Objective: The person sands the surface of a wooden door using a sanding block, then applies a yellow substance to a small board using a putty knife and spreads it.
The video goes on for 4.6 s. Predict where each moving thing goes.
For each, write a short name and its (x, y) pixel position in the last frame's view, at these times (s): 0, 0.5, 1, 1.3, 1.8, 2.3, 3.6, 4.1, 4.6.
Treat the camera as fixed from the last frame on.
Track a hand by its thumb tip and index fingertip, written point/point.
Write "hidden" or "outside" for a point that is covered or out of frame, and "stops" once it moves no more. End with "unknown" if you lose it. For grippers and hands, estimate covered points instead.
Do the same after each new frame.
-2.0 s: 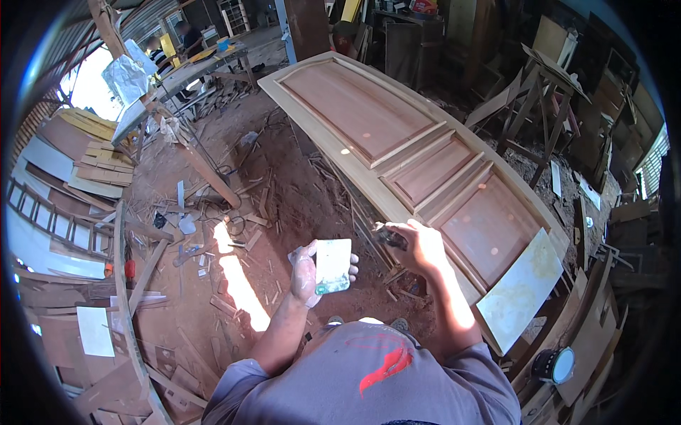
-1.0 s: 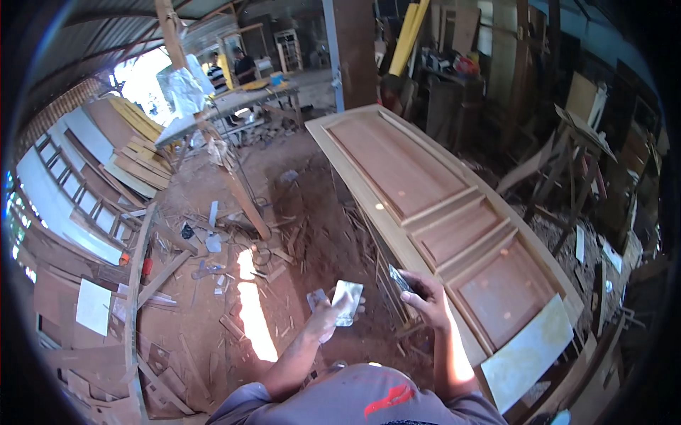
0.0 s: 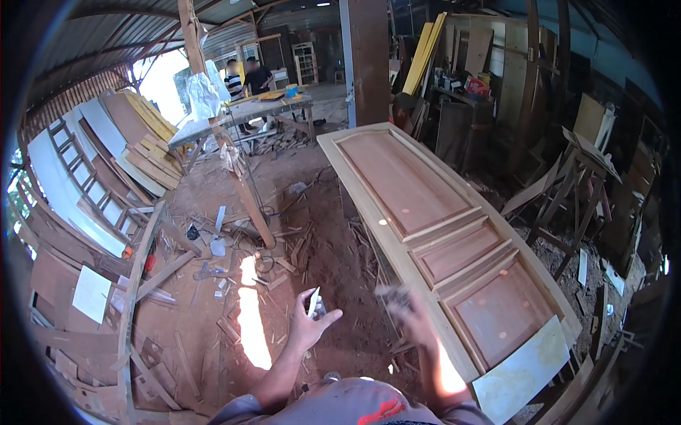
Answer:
small rectangular putty board: (314, 303) (332, 317) (322, 300) (326, 304) (331, 303) (335, 304) (341, 308) (344, 296) (347, 300)
black-handled putty knife: (392, 299) (376, 301) (355, 302) (358, 301) (362, 300) (366, 299) (375, 290) stops
left hand: (339, 313)/(317, 293) (332, 307)/(330, 297) (322, 294)/(321, 287) (331, 300)/(332, 292) (343, 300)/(341, 291) (347, 300)/(347, 292) (351, 312)/(352, 299) (347, 297)/(348, 290) (345, 292)/(347, 291)
right hand: (390, 304)/(391, 296) (371, 310)/(378, 291) (359, 317)/(364, 288) (361, 316)/(365, 288) (368, 312)/(366, 284) (372, 311)/(368, 283) (375, 307)/(373, 279) stops

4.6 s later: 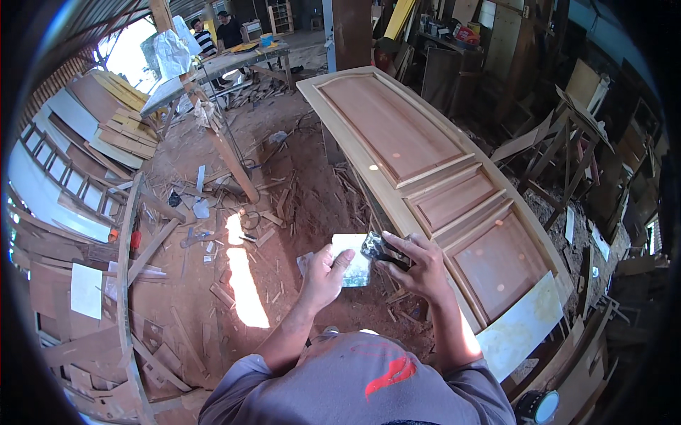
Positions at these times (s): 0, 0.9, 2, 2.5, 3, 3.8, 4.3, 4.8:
small rectangular putty board: (351, 259) (318, 258) (321, 259) (316, 253) (323, 259) (325, 262) (337, 263) (346, 261)
black-handled putty knife: (383, 252) (406, 268) (340, 273) (350, 278) (347, 273) (350, 284) (357, 283) (356, 259)
left hand: (349, 251)/(350, 249) (303, 234)/(329, 240) (289, 249)/(344, 223) (278, 252)/(323, 205) (291, 264)/(334, 210) (288, 266)/(335, 212) (299, 264)/(351, 215) (319, 273)/(366, 231)
right hand: (386, 266)/(388, 233) (407, 281)/(409, 263) (336, 287)/(340, 260) (348, 289)/(353, 264) (342, 284)/(348, 259) (345, 294)/(351, 268) (353, 293)/(360, 268) (356, 272)/(366, 245)

